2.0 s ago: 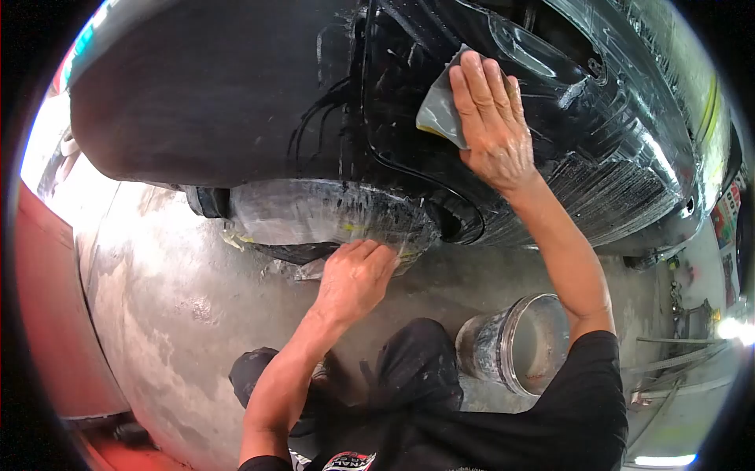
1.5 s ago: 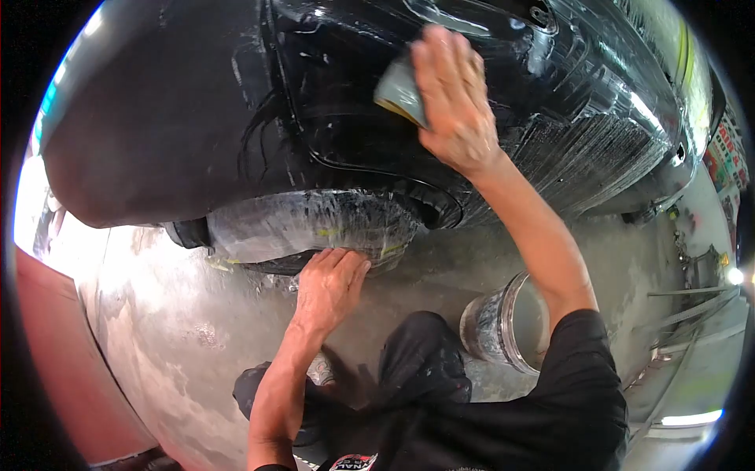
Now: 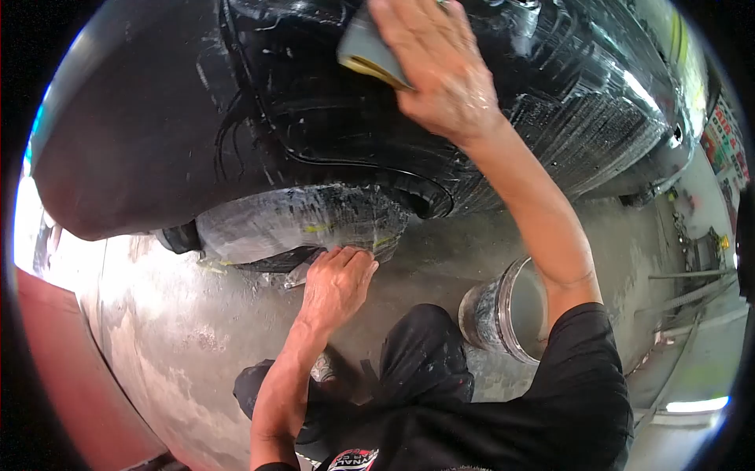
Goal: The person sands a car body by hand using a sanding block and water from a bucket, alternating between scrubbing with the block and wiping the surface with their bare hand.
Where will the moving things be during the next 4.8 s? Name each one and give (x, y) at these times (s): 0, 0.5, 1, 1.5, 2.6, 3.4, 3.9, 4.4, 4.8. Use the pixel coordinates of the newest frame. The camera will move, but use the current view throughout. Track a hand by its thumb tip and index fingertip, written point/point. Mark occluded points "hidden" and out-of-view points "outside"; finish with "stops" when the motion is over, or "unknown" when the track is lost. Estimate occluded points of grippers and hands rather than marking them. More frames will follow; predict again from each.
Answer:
gray and yellow sanding block: (374, 51) (495, 52) (481, 86) (498, 145) (494, 181) (450, 183) (465, 197) (498, 250) (479, 189)
left hand: (369, 265)/(365, 259) (372, 271)/(367, 263) (375, 272)/(371, 266) (384, 214)/(387, 182) (320, 139)/(305, 87) (458, 0)/outside (460, 9)/outside (402, 150)/(424, 108) (323, 201)/(331, 158)
right hand: (414, 67)/(395, 2) (488, 74)/(497, 15) (475, 90)/(510, 48) (490, 159)/(509, 120) (479, 180)/(482, 149) (459, 199)/(461, 159) (468, 213)/(478, 181) (497, 247)/(492, 252) (477, 195)/(463, 194)

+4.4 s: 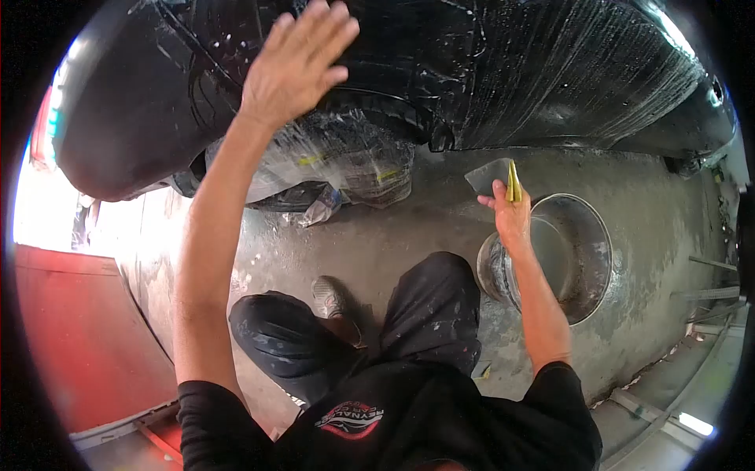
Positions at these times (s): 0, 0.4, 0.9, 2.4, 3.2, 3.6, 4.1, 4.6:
gray and yellow sanding block: (498, 180) (446, 99) (353, 104) (223, 107) (295, 177) (225, 84) (230, 88) (244, 67)
left hand: (342, 66)/(354, 21) (287, 128)/(284, 87) (278, 190)/(264, 159) (231, 183)/(216, 162) (273, 198)/(270, 198) (262, 188)/(262, 177) (265, 192)/(266, 182) (276, 186)/(276, 175)
right hand: (496, 176)/(491, 183) (439, 103)/(433, 108) (382, 116)/(335, 85) (242, 111)/(212, 83) (297, 207)/(291, 191) (258, 92)/(247, 69) (256, 79)/(263, 75) (259, 68)/(243, 61)

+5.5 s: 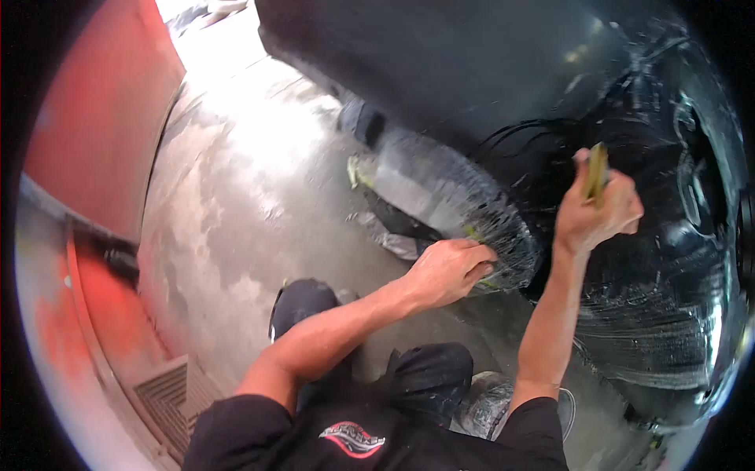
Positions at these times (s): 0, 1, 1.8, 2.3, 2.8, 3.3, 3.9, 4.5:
gray and yellow sanding block: (596, 172) (596, 263) (575, 293) (644, 175) (625, 191) (607, 189) (654, 154) (606, 173)
left hand: (487, 269)/(490, 258) (593, 217)/(620, 156) (552, 323)/(610, 267) (622, 177)/(660, 153) (600, 195)/(634, 170) (592, 193)/(616, 165) (640, 157)/(663, 125) (594, 168)/(626, 147)
right hand: (582, 147)/(599, 171) (591, 252)/(593, 261) (577, 272)/(564, 255) (690, 275)/(698, 254) (687, 255)/(712, 238) stops

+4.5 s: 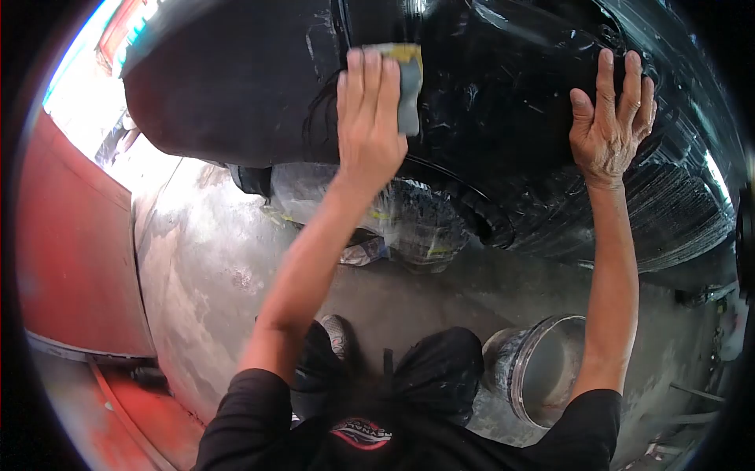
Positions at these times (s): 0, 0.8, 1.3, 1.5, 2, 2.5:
gray and yellow sanding block: (399, 87) (419, 105) (402, 18) (398, 76) (404, 71) outside
left hand: (389, 92)/(391, 48) (406, 108)/(414, 63) (395, 48)/outside (385, 97)/(390, 50) (384, 72)/(404, 29) (387, 26)/outside

